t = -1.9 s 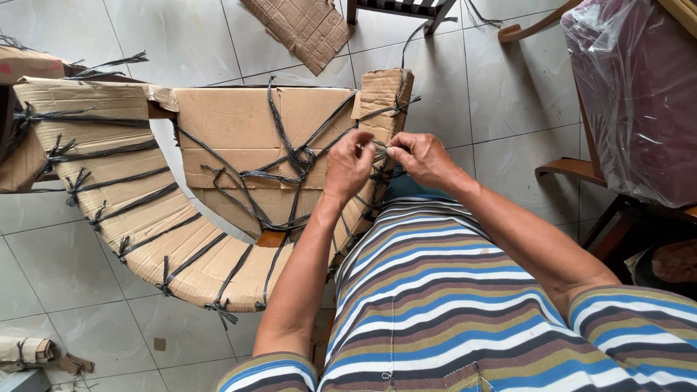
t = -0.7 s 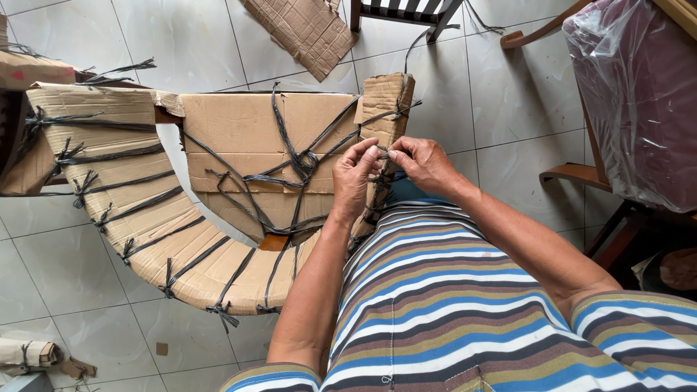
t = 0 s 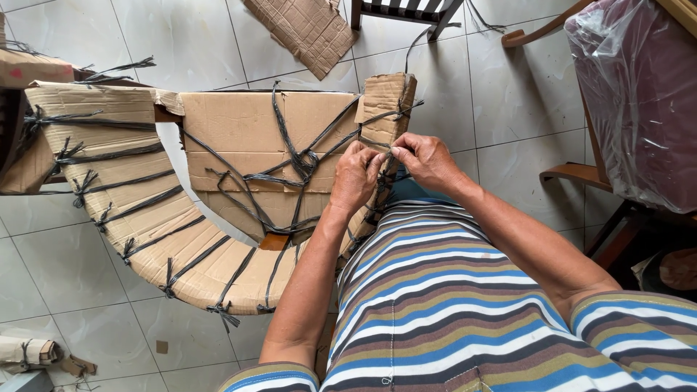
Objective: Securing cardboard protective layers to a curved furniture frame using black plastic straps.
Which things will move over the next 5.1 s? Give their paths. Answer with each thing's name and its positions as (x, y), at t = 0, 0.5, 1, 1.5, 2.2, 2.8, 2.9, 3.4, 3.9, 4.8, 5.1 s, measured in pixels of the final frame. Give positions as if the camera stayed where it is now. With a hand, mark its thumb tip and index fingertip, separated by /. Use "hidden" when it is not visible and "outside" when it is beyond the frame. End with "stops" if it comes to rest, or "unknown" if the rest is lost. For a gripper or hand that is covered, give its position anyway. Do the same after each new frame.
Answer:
black plastic strap: (386, 151) (387, 150) (386, 151) (388, 151) (393, 152) (392, 150) (395, 151) (395, 149) (408, 148) (399, 151) (409, 146)
left hand: (384, 155)/(383, 158) (393, 153)/(389, 179) (393, 152)/(384, 160) (385, 154)/(380, 171) (365, 155)/(357, 167) (370, 133)/(368, 150) (386, 142)/(376, 154) (387, 160)/(378, 163) (405, 143)/(405, 137) (386, 158)/(380, 159) (402, 138)/(401, 149)
right hand: (394, 147)/(391, 151) (394, 148)/(392, 153) (392, 150)/(390, 155) (397, 150)/(394, 152) (426, 144)/(424, 153) (430, 142)/(426, 152) (430, 139)/(428, 150) (430, 140)/(428, 151) (436, 140)/(434, 153) (425, 137)/(424, 150) (427, 135)/(426, 148)

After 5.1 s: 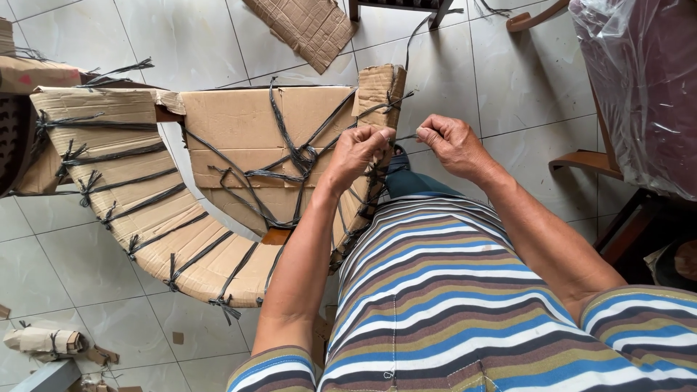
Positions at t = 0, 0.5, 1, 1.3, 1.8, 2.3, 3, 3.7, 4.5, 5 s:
black plastic strap: (399, 138) (395, 133) (391, 129) (385, 130) (380, 130) (381, 129) (384, 131) (381, 137) stops
left hand: (392, 130)/(391, 142) (394, 147)/(395, 139) (392, 142)/(390, 141) (389, 134)/(388, 136) (384, 136)/(383, 140) (381, 133)/(381, 138) (382, 145)/(375, 124) (376, 145)/(377, 124) (377, 147)/(382, 151) (379, 139)/(381, 144)
right hand: (416, 127)/(416, 140) (400, 124)/(403, 136) (389, 126)/(385, 131) (393, 129)/(390, 135) (391, 131)/(389, 137) (390, 134)/(388, 136) (391, 134)/(386, 130) (387, 144)/(385, 144) (381, 145)/(378, 147) (384, 141)/(383, 141)

